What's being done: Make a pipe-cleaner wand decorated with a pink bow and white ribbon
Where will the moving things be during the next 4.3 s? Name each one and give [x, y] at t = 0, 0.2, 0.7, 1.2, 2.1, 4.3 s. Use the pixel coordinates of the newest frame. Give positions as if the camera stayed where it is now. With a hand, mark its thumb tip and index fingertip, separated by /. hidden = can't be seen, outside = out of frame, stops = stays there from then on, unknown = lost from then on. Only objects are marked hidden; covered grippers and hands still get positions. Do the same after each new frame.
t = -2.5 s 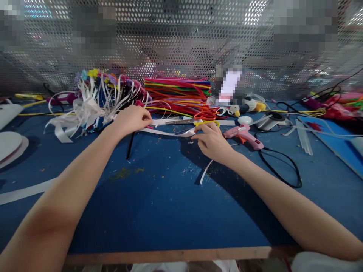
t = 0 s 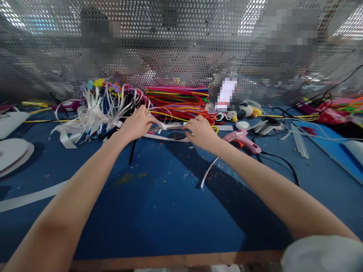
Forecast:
looped white ribbon piece: [175, 139] [175, 139] [182, 141] stops
left hand: [153, 122]/[157, 123] [153, 123]/[158, 125] [158, 116]/[162, 115] [160, 116]/[163, 118] [155, 120]/[162, 117] [156, 122]/[164, 114]
right hand: [187, 133]/[183, 131] [186, 129]/[184, 126] [195, 119]/[190, 118] [196, 122]/[193, 123] [174, 121]/[169, 124] [195, 149]/[193, 151]

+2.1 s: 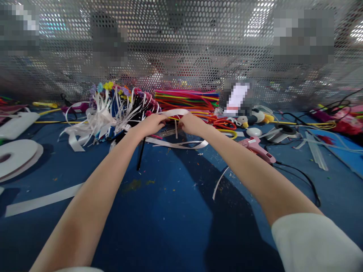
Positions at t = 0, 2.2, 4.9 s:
left hand: [164, 125]/[171, 121] [165, 127]/[173, 118] [167, 132]/[171, 131]
right hand: [183, 126]/[178, 128] [206, 157]/[204, 159] [209, 150]/[207, 154]

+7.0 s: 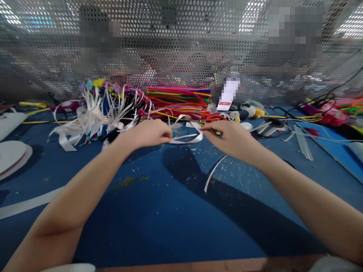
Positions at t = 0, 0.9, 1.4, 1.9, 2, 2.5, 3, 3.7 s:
left hand: [167, 141]/[168, 144] [151, 135]/[154, 136] [149, 138]/[151, 139] unknown
right hand: [205, 134]/[198, 134] [215, 172]/[208, 171] [216, 172]/[208, 172] [216, 172]/[207, 172] [216, 172]/[207, 173] [216, 171]/[209, 171] [218, 169]/[210, 170] [221, 167]/[212, 163]

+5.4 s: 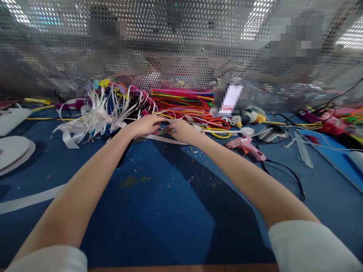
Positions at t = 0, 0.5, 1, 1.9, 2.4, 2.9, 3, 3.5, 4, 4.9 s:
left hand: [159, 126]/[167, 122] [154, 131]/[157, 132] [155, 133]/[156, 133] [185, 148]/[187, 150] unknown
right hand: [171, 133]/[166, 134] [163, 132]/[159, 132] unknown

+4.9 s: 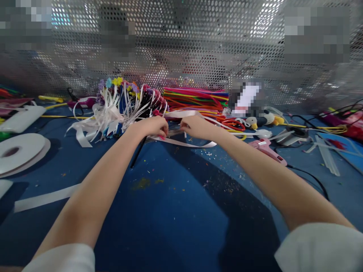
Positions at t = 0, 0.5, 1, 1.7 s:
looped white ribbon piece: [196, 146] [199, 146] [202, 146] [207, 145]
right hand: [183, 128]/[182, 130] [214, 150]/[213, 151] [228, 154]/[223, 157] [235, 166]/[230, 166]

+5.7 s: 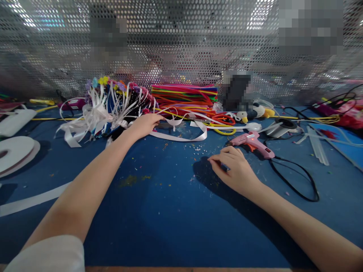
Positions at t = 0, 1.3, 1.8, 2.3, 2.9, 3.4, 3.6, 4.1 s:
looped white ribbon piece: [189, 139] [189, 139] [194, 139] [191, 126] [195, 133] stops
black spool of silver wire: [281, 128] [281, 128] [281, 128] [281, 128] [284, 127] [286, 126] [298, 123] [284, 143]
left hand: [157, 123]/[166, 120] [150, 118]/[155, 115] [178, 139]/[183, 138] [174, 131]/[178, 131] [179, 137]/[182, 140] [178, 141]/[179, 143] [178, 142]/[179, 143] [215, 165]/[221, 134]
right hand: [212, 162]/[210, 163] [213, 162]/[209, 163] [213, 162]/[210, 164] [213, 162]/[209, 164] [242, 133]/[239, 136] [278, 123]/[282, 115] [280, 123]/[290, 117] [290, 146]/[297, 128]

